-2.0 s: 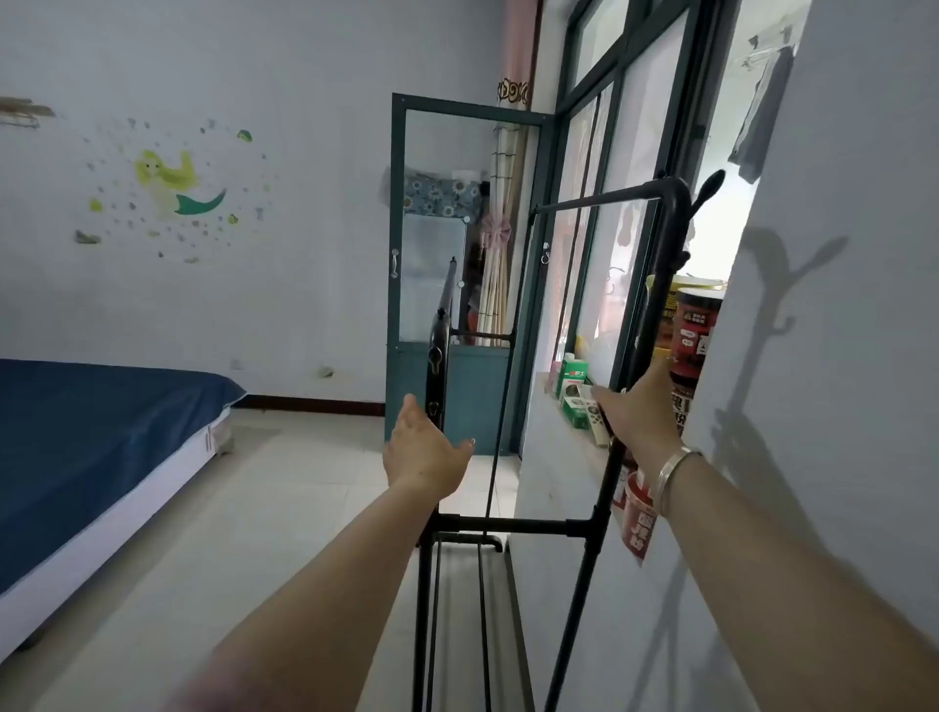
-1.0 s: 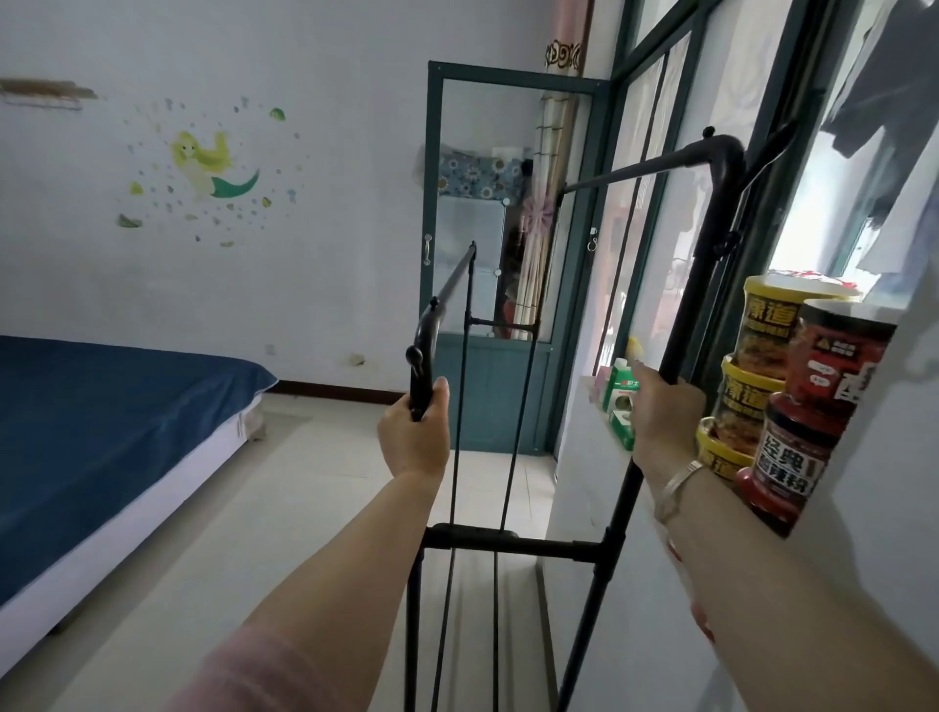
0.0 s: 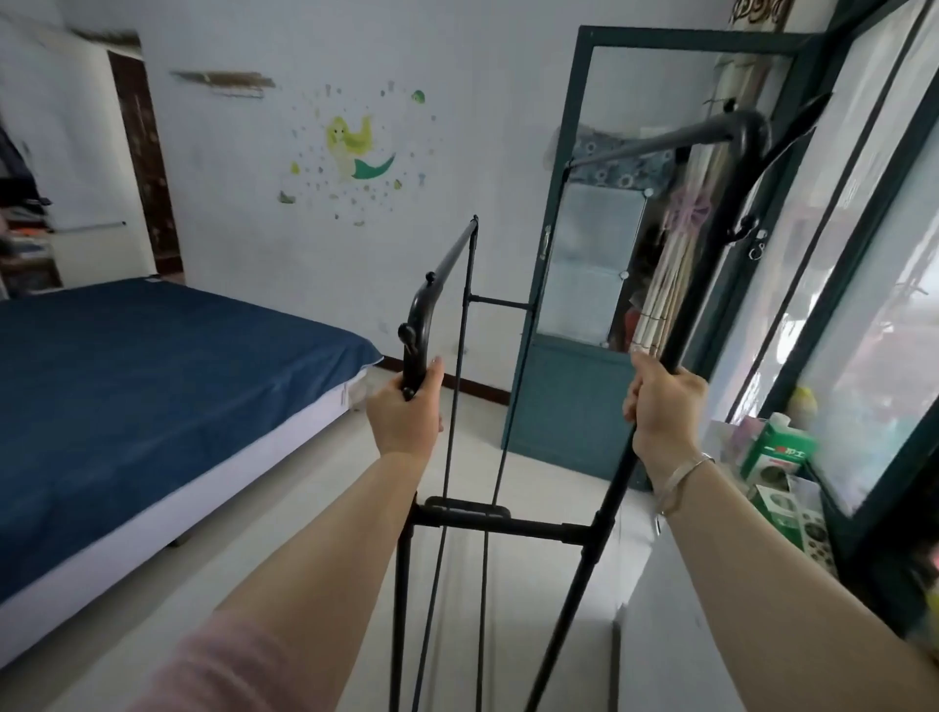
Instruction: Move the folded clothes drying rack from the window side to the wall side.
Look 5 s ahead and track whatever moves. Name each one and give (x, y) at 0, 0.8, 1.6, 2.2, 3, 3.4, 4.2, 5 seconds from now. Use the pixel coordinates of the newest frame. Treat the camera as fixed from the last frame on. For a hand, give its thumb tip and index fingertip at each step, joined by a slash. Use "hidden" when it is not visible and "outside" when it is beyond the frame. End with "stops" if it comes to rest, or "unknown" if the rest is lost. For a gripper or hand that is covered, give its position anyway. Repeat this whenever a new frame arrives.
black metal clothes drying rack: (511, 433) (483, 362) (514, 311) (492, 288) (516, 270) (514, 266) (484, 252) (485, 246)
left hand: (438, 358)/(438, 397) (425, 311)/(420, 344) (473, 275)/(473, 297) (457, 259)/(456, 278) (490, 247)/(491, 262) (486, 247)/(494, 255) (464, 233)/(466, 244) (467, 231)/(474, 241)
right hand: (632, 351)/(638, 379) (571, 306)/(582, 321) (571, 271)/(583, 281) (542, 255)/(548, 264) (551, 243)/(557, 248) (547, 240)/(555, 246) (513, 229)/(519, 235) (506, 222)/(514, 228)

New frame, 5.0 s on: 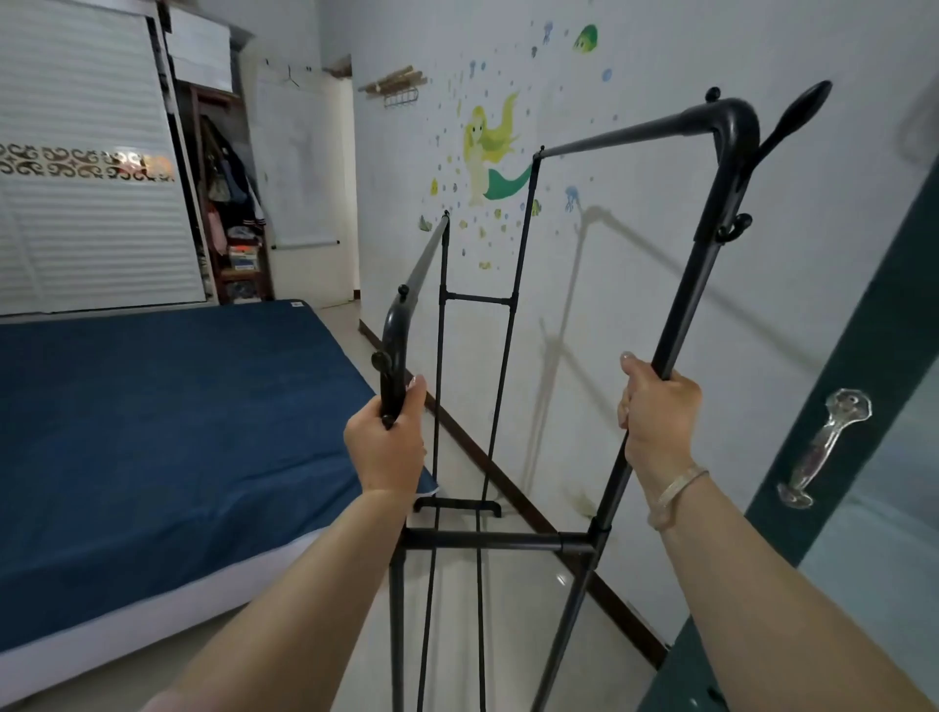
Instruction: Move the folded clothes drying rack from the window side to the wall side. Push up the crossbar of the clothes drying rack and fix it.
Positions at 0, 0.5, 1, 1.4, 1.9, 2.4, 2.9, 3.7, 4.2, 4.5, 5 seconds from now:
black metal clothes drying rack: (502, 435) (487, 378) (485, 341) (499, 319) (482, 299) (484, 286) (518, 280) (493, 251) (488, 245) stops
left hand: (419, 380)/(421, 425) (430, 330)/(429, 366) (439, 304)/(440, 332) (466, 290)/(469, 311) (453, 271)/(455, 290) (462, 261)/(467, 274) (523, 262)/(524, 270) (517, 256)/(509, 234) (514, 234)/(509, 235) (548, 235)/(537, 233) (551, 237)/(549, 231)
right hand: (623, 355)/(644, 387) (584, 313)/(597, 332) (562, 288)/(576, 304) (565, 271)/(575, 283) (540, 258)/(549, 266) (535, 248)/(542, 255) (573, 236)/(580, 246) (557, 204)/(570, 193) (525, 244)/(525, 231) (561, 239)/(557, 236) (550, 244)/(565, 219)

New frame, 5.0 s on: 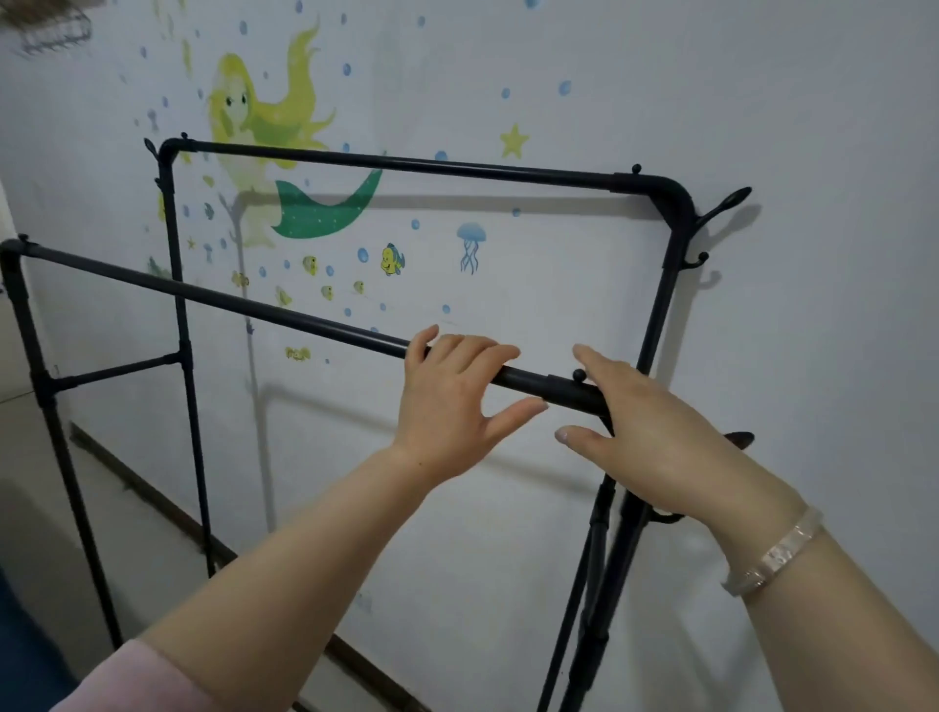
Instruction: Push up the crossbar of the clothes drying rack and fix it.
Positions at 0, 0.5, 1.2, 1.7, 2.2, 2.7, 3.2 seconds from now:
black metal clothes drying rack: (374, 448) (160, 396) (210, 384) (265, 363) (201, 389) (219, 390) (230, 379)
left hand: (541, 393)/(510, 360) (301, 327)/(313, 277) (134, 281)/(75, 263) (183, 277)/(139, 253) (243, 297)/(260, 273) (322, 336)/(300, 336) (326, 328)/(315, 329)
right hand: (552, 421)/(567, 339) (265, 331)/(299, 253) (199, 313)/(212, 308) (240, 306)/(249, 294) (279, 328)/(318, 309) (386, 364)/(414, 373) (394, 353)/(419, 352)

